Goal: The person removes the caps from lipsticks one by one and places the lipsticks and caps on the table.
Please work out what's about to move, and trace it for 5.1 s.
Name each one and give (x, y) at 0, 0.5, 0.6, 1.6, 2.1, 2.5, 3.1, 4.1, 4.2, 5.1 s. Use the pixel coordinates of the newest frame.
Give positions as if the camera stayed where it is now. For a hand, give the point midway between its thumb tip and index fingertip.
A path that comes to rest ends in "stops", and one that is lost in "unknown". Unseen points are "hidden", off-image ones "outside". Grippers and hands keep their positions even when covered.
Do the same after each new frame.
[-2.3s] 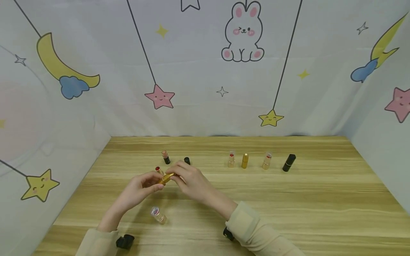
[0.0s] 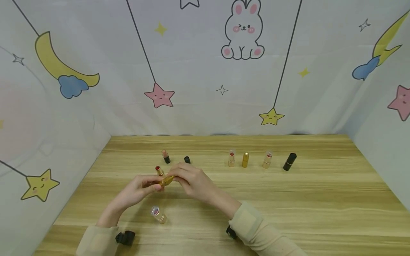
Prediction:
gold lipstick cap: (170, 179) (173, 174) (175, 171) (181, 174) (182, 181) (180, 184) hidden hidden hidden hidden
left hand: (161, 183) (159, 182) (159, 182) (158, 183) (159, 186) (159, 187) (158, 188) (158, 190) (158, 190) (144, 196)
right hand: (167, 176) (171, 171) (173, 169) (178, 171) (176, 179) (176, 182) (176, 182) (178, 186) (177, 185) (159, 187)

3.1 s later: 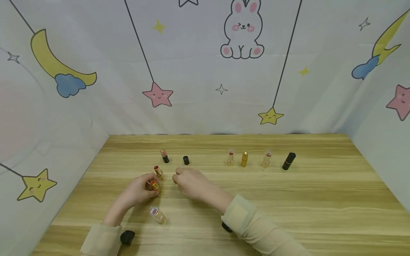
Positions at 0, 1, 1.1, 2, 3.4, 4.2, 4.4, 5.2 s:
clear lipstick cap: (154, 211) (154, 211) (154, 211) (154, 211) hidden hidden hidden (166, 200)
left hand: (157, 188) (157, 190) (157, 190) (143, 196) (159, 215) (161, 216) (162, 217) (160, 212)
right hand: (175, 182) (177, 186) (176, 185) (157, 188) (147, 208) (147, 214) (149, 213) (158, 202)

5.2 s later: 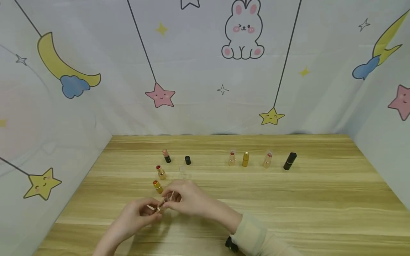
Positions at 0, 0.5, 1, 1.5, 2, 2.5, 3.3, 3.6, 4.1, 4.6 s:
clear lipstick cap: (168, 199) (170, 197) (172, 195) (175, 194) (180, 191) (180, 192) (175, 203) stops
right hand: (160, 201) (162, 198) (165, 196) (167, 194) (170, 192) (172, 193) (169, 202) (168, 203) stops

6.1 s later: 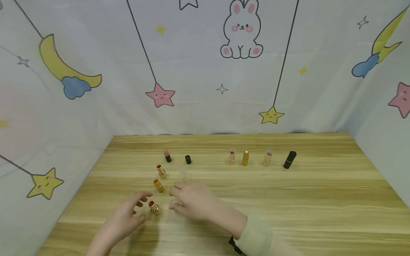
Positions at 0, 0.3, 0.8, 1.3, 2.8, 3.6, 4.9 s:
clear lipstick cap: (233, 151) (233, 151) (233, 151) (233, 151) (232, 153) (230, 152) (242, 147)
left hand: (147, 203) (147, 192) (204, 172) (222, 162) (228, 159) (228, 160) (235, 157)
right hand: (169, 201) (183, 190) (208, 165) (220, 152) (224, 151) (224, 152) (234, 141)

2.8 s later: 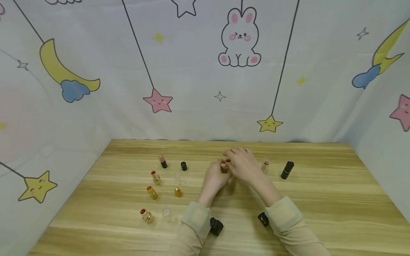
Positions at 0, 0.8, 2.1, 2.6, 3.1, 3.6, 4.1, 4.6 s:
clear lipstick cap: (229, 160) (227, 159) (238, 156) (241, 153) (241, 153) (243, 157) (234, 171) (230, 178)
right hand: (221, 159) (221, 159) (231, 149) (236, 146) (237, 145) (235, 152) (226, 168) (223, 176)

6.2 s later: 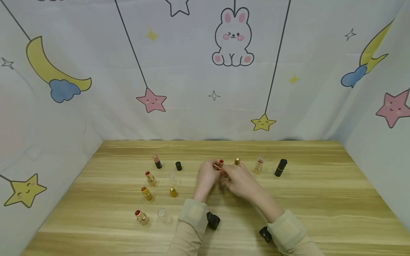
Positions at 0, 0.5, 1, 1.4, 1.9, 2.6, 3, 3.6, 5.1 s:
left hand: (217, 169) (216, 169) (211, 168) (215, 166) (232, 165) (236, 165) (233, 164) (233, 167) (235, 169)
right hand: (219, 179) (217, 179) (217, 176) (225, 173) (233, 156) (232, 156) (231, 158) (231, 159) (235, 161)

